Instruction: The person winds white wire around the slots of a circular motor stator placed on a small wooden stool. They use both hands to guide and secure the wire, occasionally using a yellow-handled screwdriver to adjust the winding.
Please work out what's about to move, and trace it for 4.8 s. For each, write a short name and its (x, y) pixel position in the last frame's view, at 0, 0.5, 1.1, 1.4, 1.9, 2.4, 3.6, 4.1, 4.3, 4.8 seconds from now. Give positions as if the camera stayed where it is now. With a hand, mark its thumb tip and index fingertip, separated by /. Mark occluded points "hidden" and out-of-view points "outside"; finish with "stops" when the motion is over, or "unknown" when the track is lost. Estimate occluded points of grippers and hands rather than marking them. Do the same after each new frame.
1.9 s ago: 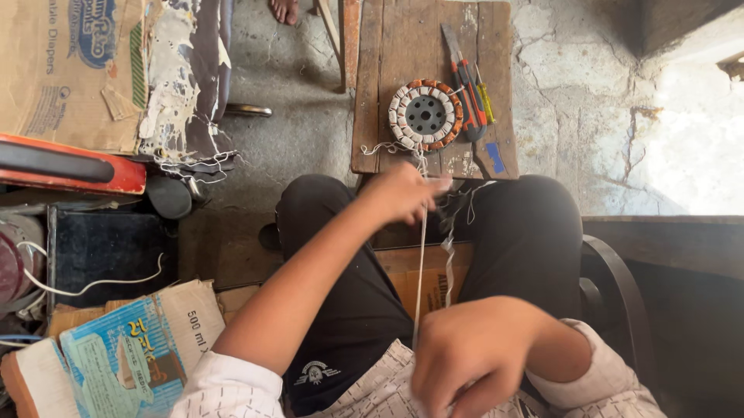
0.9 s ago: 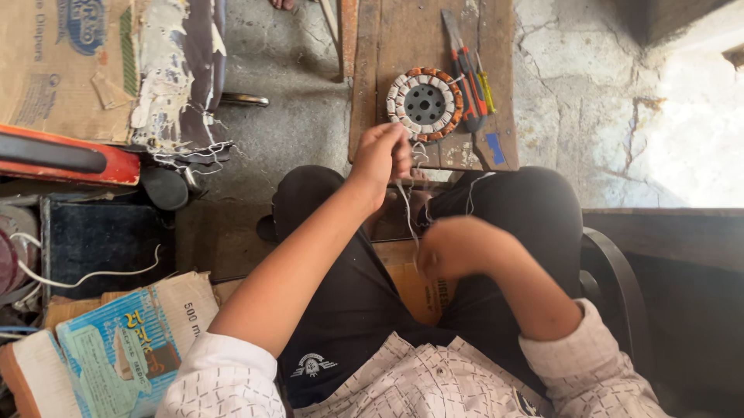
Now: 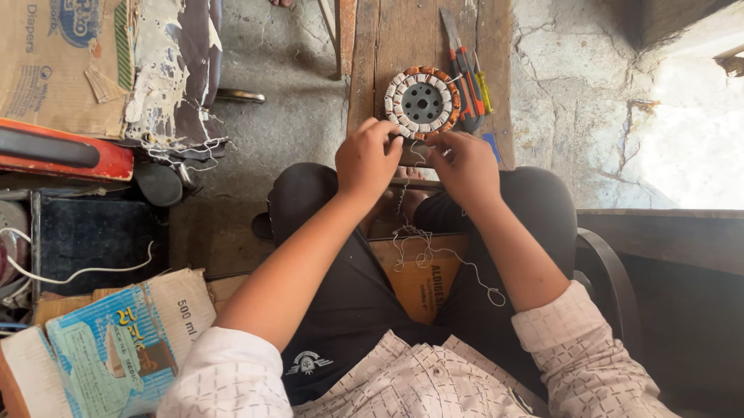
white winding wire: (413, 232) (413, 231) (412, 230) (411, 229) (411, 229) (410, 229) (442, 220) (419, 231) (424, 236) (427, 243)
left hand: (400, 140)/(396, 134) (411, 137)/(411, 129) (411, 136)/(407, 131) (415, 142)/(410, 126) (417, 141)/(412, 141) (419, 136)/(415, 137) (470, 279)/(458, 274) (421, 140)/(427, 156) (445, 170)/(437, 180) (455, 192)/(461, 205)
right hand: (427, 154)/(429, 145) (427, 146)/(432, 138) (429, 141)/(435, 139) (426, 144)/(431, 141) (423, 148)/(425, 132) (416, 173)/(422, 172) (478, 114)/(464, 125) (430, 210)/(428, 213) (440, 174)/(441, 171) (455, 140)/(444, 144)

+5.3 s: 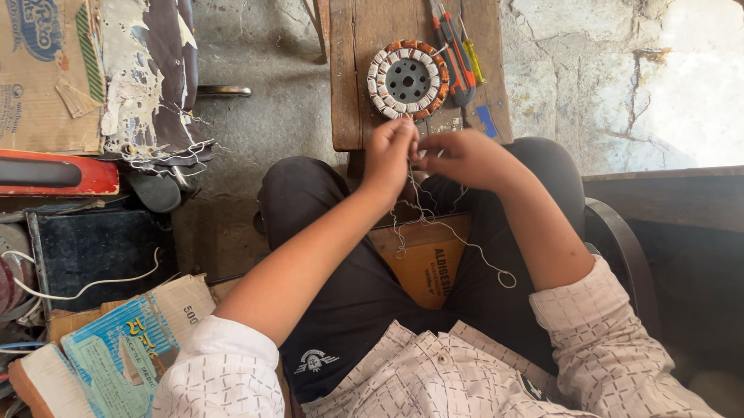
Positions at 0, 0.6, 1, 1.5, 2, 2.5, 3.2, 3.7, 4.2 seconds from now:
white winding wire: (421, 211) (433, 229) (417, 191) (425, 211) (420, 209) (432, 227) (418, 196) (426, 205) (425, 220)
left hand: (409, 123)/(417, 141) (458, 196)/(454, 195) (456, 245)/(445, 238) (434, 149)/(446, 164) (421, 136)/(431, 150) (445, 171)/(444, 177) (453, 192)/(458, 195) (417, 140)/(426, 148) (440, 155)/(438, 153)
right hand: (429, 165)/(422, 158) (437, 115)/(424, 122) (440, 116)/(428, 108) (429, 139)/(433, 144) (433, 201)/(430, 203) (452, 130)/(460, 132) (430, 146)/(427, 149) (430, 184)/(428, 180) (437, 128)/(438, 131)

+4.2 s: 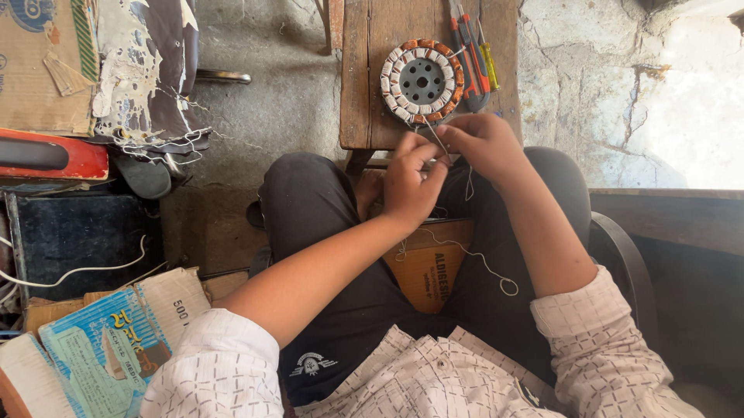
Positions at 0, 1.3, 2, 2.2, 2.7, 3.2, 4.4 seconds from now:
white winding wire: (425, 223) (397, 190) (408, 195) (408, 195) (403, 190) (406, 184) (412, 183)
left hand: (445, 159)/(444, 156) (370, 106)/(360, 93) (405, 130)/(398, 91) (408, 128)/(398, 94) (391, 94)/(385, 87) (407, 117)/(406, 112) (485, 285)/(478, 277)
right hand: (443, 131)/(443, 133) (423, 125)/(423, 125) (424, 116)/(423, 119) (423, 116)/(423, 119) (426, 119)/(426, 120) (458, 116)/(457, 115) (450, 126)/(442, 139)

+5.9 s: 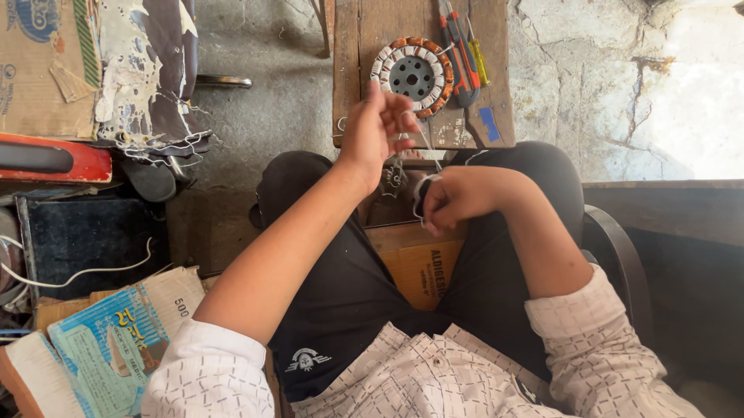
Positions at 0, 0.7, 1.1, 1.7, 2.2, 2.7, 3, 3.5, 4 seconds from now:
white winding wire: (401, 180) (409, 193) (413, 153) (412, 140) (409, 144) (411, 134) (403, 141) stops
left hand: (383, 90)/(407, 116) (403, 131)/(383, 126) (412, 140)/(401, 137) (412, 133)/(403, 140) (408, 127)/(401, 137) (408, 125)/(401, 135) (391, 112)/(386, 113) (406, 127)/(400, 124) (398, 124)/(392, 126)
right hand: (439, 226)/(442, 232) (433, 177)/(427, 167) (422, 149)/(424, 139) (419, 148)/(421, 138) (418, 151)/(418, 139) (418, 146)/(421, 136) (411, 136)/(421, 134) stops

